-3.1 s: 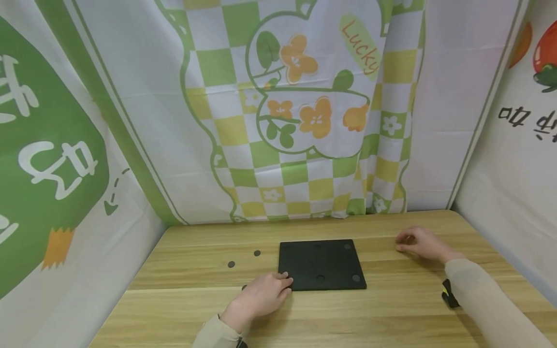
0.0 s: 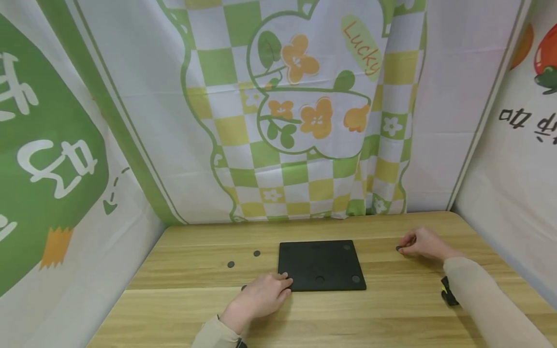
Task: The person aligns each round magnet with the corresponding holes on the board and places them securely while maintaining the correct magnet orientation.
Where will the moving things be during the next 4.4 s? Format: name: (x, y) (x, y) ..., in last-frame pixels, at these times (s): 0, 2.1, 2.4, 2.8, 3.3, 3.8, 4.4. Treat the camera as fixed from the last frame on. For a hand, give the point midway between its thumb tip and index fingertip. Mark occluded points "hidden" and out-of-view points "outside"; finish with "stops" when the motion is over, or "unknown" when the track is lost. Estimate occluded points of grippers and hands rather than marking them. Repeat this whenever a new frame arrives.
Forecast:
round dark gray magnet: (399, 247) (383, 245) (378, 244) (372, 242) (364, 243) (358, 243) (350, 242)
right hand: (389, 247) (375, 243) (371, 243) (364, 242) (357, 242) (351, 242) (341, 241)

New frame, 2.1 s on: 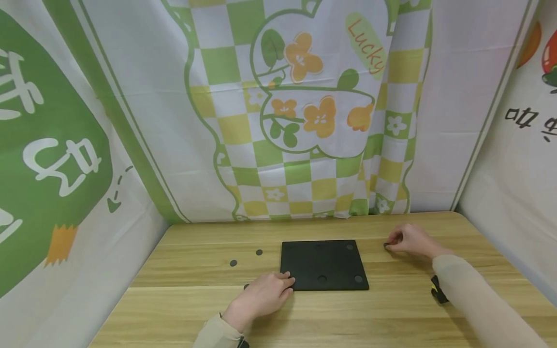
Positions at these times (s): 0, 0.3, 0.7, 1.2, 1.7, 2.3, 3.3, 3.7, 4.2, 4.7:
round dark gray magnet: (386, 245) (381, 244) (375, 242) (367, 243) (361, 242) (353, 242) (341, 242) (335, 243) (329, 245) (326, 245)
right hand: (378, 243) (373, 242) (367, 242) (360, 242) (353, 242) (343, 241) (331, 242) (326, 242) (320, 242) (317, 243)

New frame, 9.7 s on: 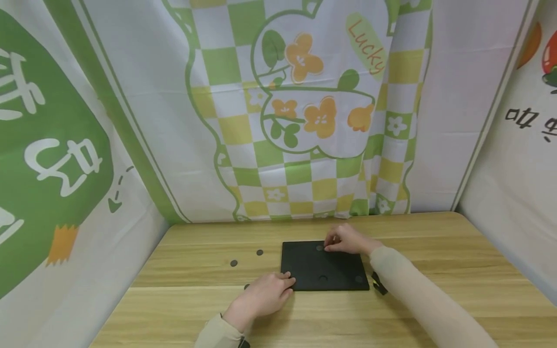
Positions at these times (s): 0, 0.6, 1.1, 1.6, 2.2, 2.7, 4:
right hand: (316, 246) (324, 251) (328, 258) (332, 266) (335, 275) (339, 280) (340, 284)

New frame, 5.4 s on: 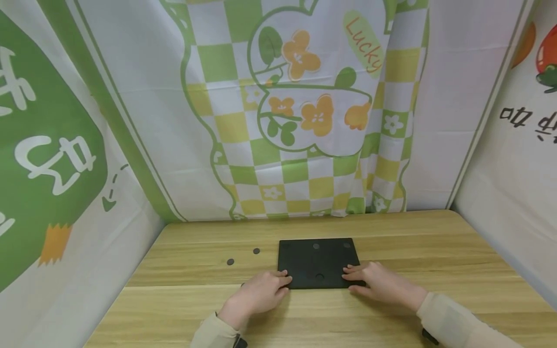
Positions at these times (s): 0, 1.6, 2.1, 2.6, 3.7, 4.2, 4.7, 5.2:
left hand: (283, 281) (264, 279) (252, 277) (243, 276) (240, 281) stops

